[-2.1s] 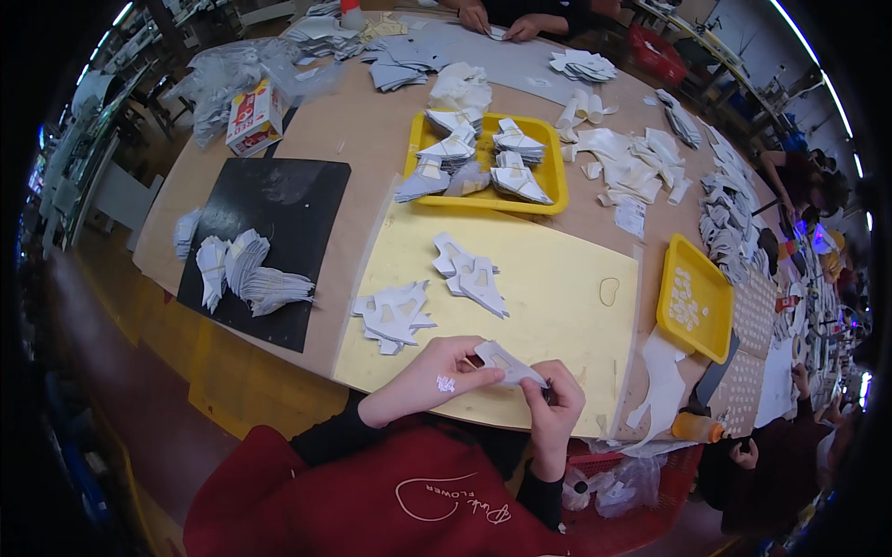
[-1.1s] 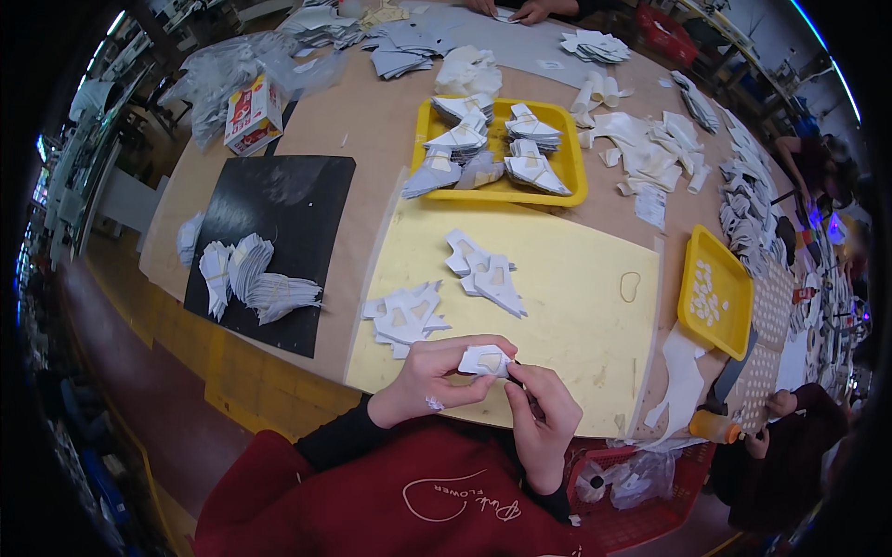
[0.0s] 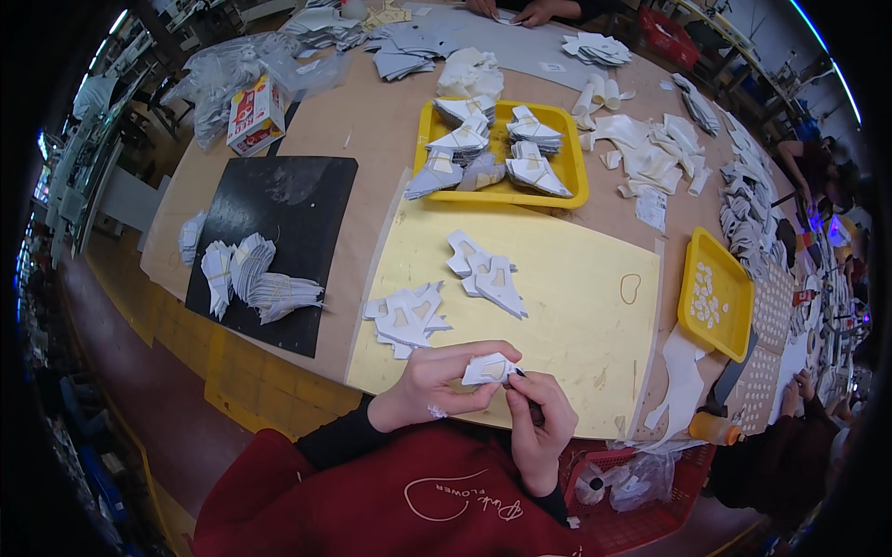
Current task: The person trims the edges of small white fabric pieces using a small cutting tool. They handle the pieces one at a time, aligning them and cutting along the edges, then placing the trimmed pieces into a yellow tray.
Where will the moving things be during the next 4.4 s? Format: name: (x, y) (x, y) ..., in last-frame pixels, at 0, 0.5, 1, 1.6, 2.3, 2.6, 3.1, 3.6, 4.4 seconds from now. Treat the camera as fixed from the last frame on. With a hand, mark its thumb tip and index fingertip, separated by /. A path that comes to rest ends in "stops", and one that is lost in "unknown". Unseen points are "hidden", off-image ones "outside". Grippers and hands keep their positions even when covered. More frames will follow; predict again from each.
black thread snips: (532, 398) (534, 398) (528, 394) (523, 396) (518, 398) (554, 397) (559, 387) (522, 398) (524, 404)
white fabric piece with cutout: (489, 369) (492, 371) (490, 370) (490, 337) (439, 313) (418, 303) (418, 303) (491, 355) (484, 373)
left hand: (484, 381)/(500, 355) (488, 382)/(504, 356) (486, 378)/(502, 352) (473, 350)/(473, 334) (485, 301)/(483, 267) (519, 319)/(525, 300) (418, 312)/(410, 284) (481, 364)/(481, 335) (492, 382)/(493, 382)
right hand: (508, 389)/(512, 377) (511, 389)/(516, 377) (509, 385)/(512, 366) (469, 406)/(461, 383) (506, 399)/(508, 372) (540, 396)/(547, 372) (546, 386)/(554, 362) (505, 400)/(518, 362) (505, 404)/(516, 372)

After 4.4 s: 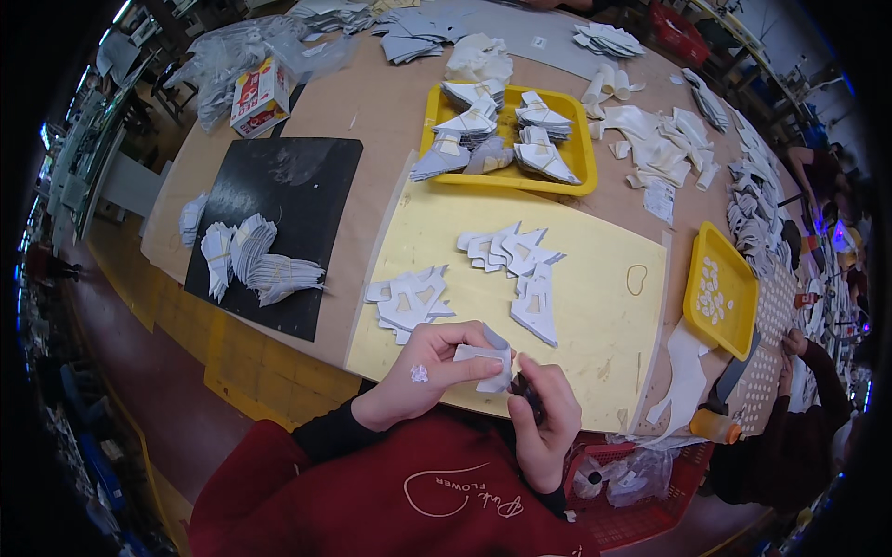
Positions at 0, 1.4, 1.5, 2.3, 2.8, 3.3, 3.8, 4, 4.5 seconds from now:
black thread snips: (527, 393) (529, 387) (529, 385) (531, 389) (535, 394) (535, 395) (530, 393) (528, 387) (548, 363)
white fabric piece with cutout: (486, 361) (493, 366) (492, 365) (491, 364) (491, 366) (491, 366) (489, 366) (491, 366) (449, 326)
left hand: (495, 370)/(496, 369) (504, 379)/(506, 371) (502, 377)/(503, 370) (502, 379)/(505, 368) (503, 377)/(504, 366) (500, 378)/(503, 369) (501, 380)/(503, 368) (500, 377)/(504, 366) (444, 331)/(451, 311)
right hand: (508, 393)/(521, 360) (510, 385)/(518, 369) (512, 391)/(518, 371) (511, 384)/(517, 366) (508, 388)/(517, 368) (507, 386)/(517, 367) (509, 383)/(515, 369) (510, 387)/(514, 367) (544, 361)/(545, 336)

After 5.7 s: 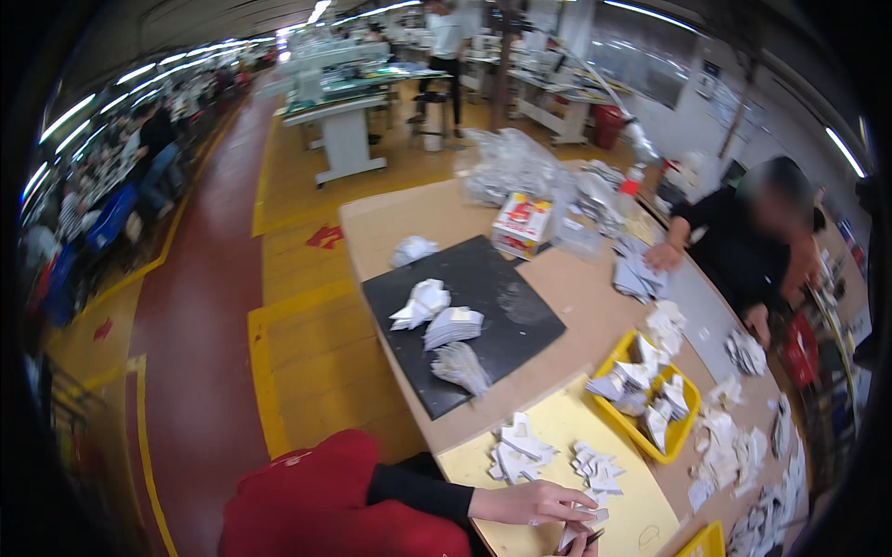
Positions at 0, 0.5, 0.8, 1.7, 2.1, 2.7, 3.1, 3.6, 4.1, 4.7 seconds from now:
black thread snips: (592, 538) (559, 525) (574, 533) (566, 545) (562, 544) (561, 548) (561, 548) (561, 550) (548, 549) (526, 525)
white fabric piece with cutout: (580, 525) (563, 500) (558, 522) (565, 511) (566, 507) (567, 510) (565, 511) (561, 512) (562, 509) (557, 480)
left hand: (560, 522)/(587, 521) (545, 494)/(550, 488) (542, 516)/(551, 510) (555, 524)/(564, 518) (556, 521)/(568, 513) (557, 524)/(570, 517) (556, 525)/(568, 519) (552, 524)/(566, 518) (554, 524)/(580, 499) (544, 487)/(540, 479)
right hand: (574, 527)/(577, 527) (547, 517)/(568, 504) (565, 527)/(566, 514) (558, 537)/(575, 525) (553, 537)/(564, 524) (551, 538)/(567, 525) (554, 537)/(567, 525) (552, 539)/(567, 525) (559, 544)/(559, 525) (512, 527)/(522, 503)

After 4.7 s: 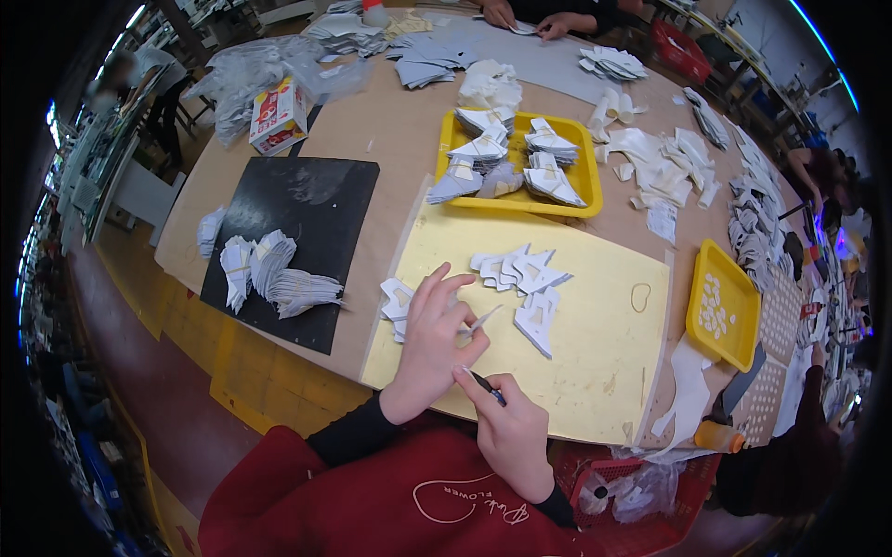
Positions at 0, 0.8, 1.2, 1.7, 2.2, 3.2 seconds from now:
black thread snips: (489, 389) (568, 395) (543, 380) (541, 391) (541, 387) (555, 328)
white fabric piece with cutout: (478, 322) (437, 296) stops
white fabric piece with cutout: (535, 320) (518, 356) (512, 362) (499, 356) (500, 359) (420, 317)
left hand: (477, 335)/(465, 331) (511, 382)/(513, 353) (521, 386)/(530, 369) (514, 372)/(514, 358) (516, 373)/(514, 356) (399, 317)/(388, 302)
right hand: (480, 399)/(461, 372) (541, 384)/(546, 380) (526, 376)/(530, 360) (526, 381)/(528, 362) (529, 382)/(529, 363) (532, 340)/(555, 317)

